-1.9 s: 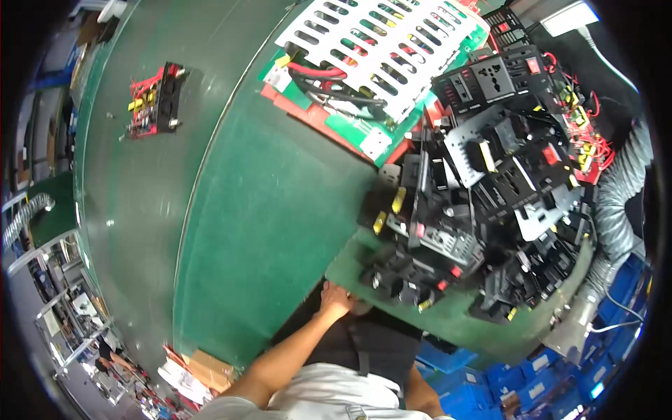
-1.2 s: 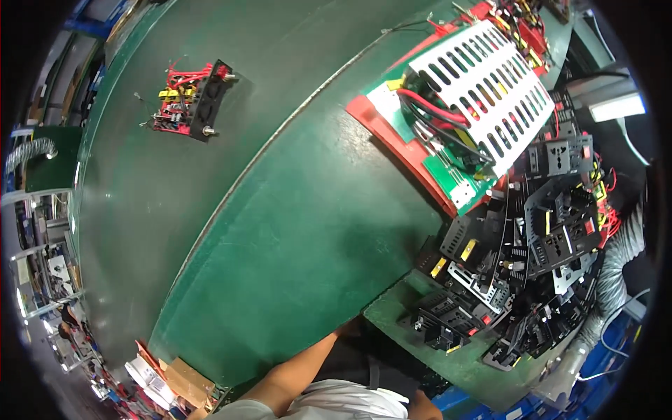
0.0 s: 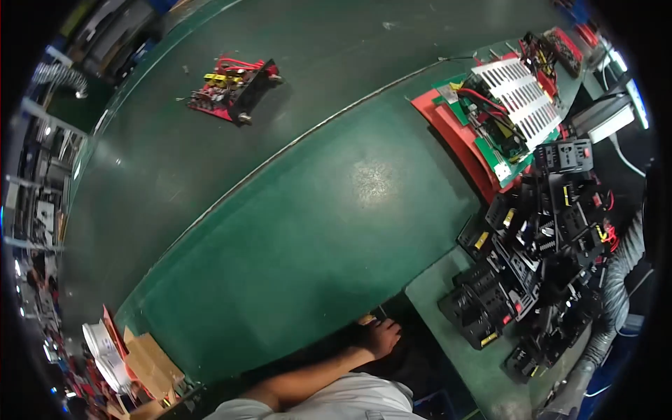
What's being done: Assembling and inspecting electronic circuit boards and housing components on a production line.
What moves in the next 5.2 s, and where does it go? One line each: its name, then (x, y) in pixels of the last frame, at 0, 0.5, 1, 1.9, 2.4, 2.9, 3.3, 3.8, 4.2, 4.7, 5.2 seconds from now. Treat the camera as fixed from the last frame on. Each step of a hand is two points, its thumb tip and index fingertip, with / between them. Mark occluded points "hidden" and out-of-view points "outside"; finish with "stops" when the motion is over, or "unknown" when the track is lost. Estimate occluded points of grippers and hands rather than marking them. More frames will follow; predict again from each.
red circuit board assembly with wires: (233, 90) (233, 90) (210, 104) (300, 236) (247, 245) (207, 284) stops
black socket end panel: hidden hidden hidden (569, 200) (367, 162) (360, 126) (354, 125) (334, 150) (337, 163) stops
left hand: (397, 339)/(401, 327) (401, 242)/(415, 210) (225, 109)/(222, 86) (207, 232)/(215, 234) (188, 252)/(191, 246) (289, 194)/(274, 152) (301, 212)/(286, 171) (246, 181)/(239, 164) (229, 163)/(215, 150) (288, 184)/(283, 164) (289, 187)/(287, 182)
right hand: (412, 375)/(421, 370) (415, 393)/(420, 392) (431, 411)/(440, 391) (583, 204)/(578, 198) (424, 173)/(416, 172) (379, 155)/(367, 136) (379, 149)/(366, 131) (330, 160)/(330, 142) (325, 174)/(322, 149) (333, 162)/(323, 155) (332, 166)/(324, 153)

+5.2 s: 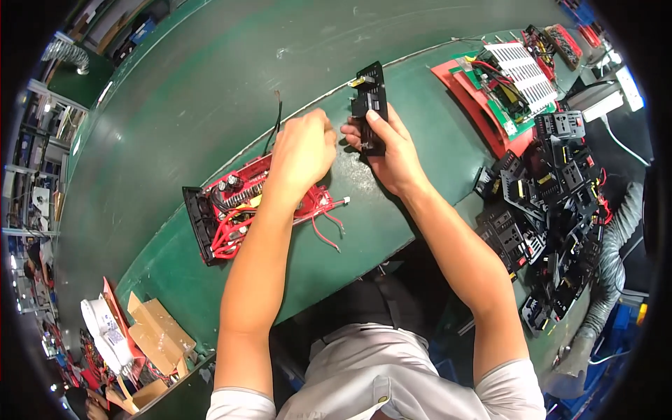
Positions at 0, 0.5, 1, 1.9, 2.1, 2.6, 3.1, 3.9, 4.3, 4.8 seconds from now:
black socket end panel: (371, 108) (360, 110) (355, 113) (349, 119) (345, 119) (340, 122) (354, 116) (373, 115) (358, 118) (359, 115)
left hand: (326, 132)/(322, 129) (300, 130)/(304, 116) (302, 132)/(303, 112) (313, 132)/(313, 122) (313, 137)/(315, 129) (314, 132)/(312, 122) (308, 133)/(302, 109) (413, 330)/(421, 297) (384, 288)/(399, 242) (315, 142)/(304, 121)
right hand: (371, 112)/(360, 103) (367, 111)/(350, 106) (363, 113)/(346, 110) (357, 119)/(336, 117) (353, 122)/(334, 118) (344, 127)/(330, 124) (361, 113)/(344, 114) (382, 109)/(357, 114) (372, 110)/(345, 119) (369, 110)/(350, 109)

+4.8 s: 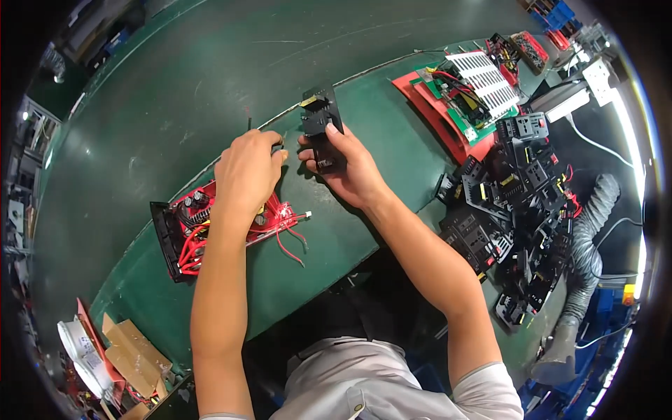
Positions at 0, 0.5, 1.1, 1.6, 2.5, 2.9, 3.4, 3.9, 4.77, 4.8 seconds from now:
black socket end panel: (323, 128) (313, 132) (305, 128) (306, 130) (332, 128) (333, 128) (307, 146) (299, 145) stops
left hand: (280, 155)/(270, 135) (279, 138)/(278, 125) (277, 140)/(278, 131) (279, 138)/(279, 133) (275, 143)/(277, 138) (284, 109)/(282, 102) (259, 111)/(263, 106) (264, 128)/(268, 122) (265, 140)/(266, 140) (266, 141)/(266, 141)
right hand: (333, 123)/(314, 122) (317, 135)/(304, 118) (301, 144)/(301, 112) (300, 147)/(306, 107) (334, 133)/(324, 121) (337, 131)/(325, 120) (309, 143)/(302, 128) (299, 156)/(295, 120) (294, 164)/(286, 128) (294, 162)/(288, 126)

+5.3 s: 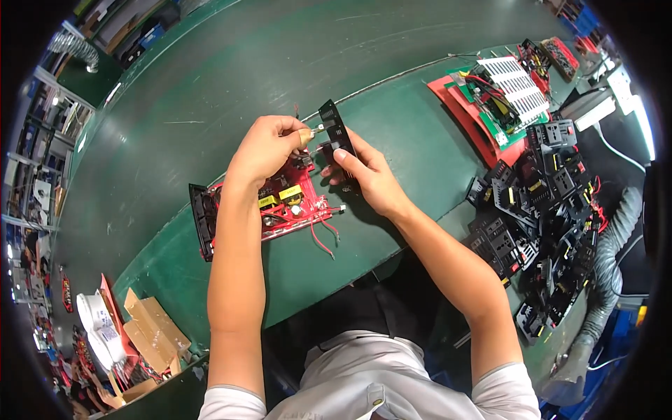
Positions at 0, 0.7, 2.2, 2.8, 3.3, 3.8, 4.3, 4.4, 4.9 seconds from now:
black socket end panel: (338, 142) (338, 142) (339, 143) (350, 144) (386, 127) (384, 125) (336, 138) (346, 137) (349, 134)
left hand: (309, 134)/(309, 139) (310, 133)/(308, 137) (313, 162)/(318, 152) (325, 156)/(328, 147) (363, 160)/(355, 154) (359, 155)/(356, 154) (323, 165)/(317, 166) (328, 166)/(322, 166) (292, 167)/(300, 152)
right hand: (337, 151)/(328, 127) (335, 153)/(325, 134) (338, 141)/(328, 129) (354, 136)/(336, 130) (384, 130)/(379, 117) (389, 136)/(386, 117) (334, 151)/(339, 128) (342, 148)/(347, 125) (347, 139)/(337, 131)

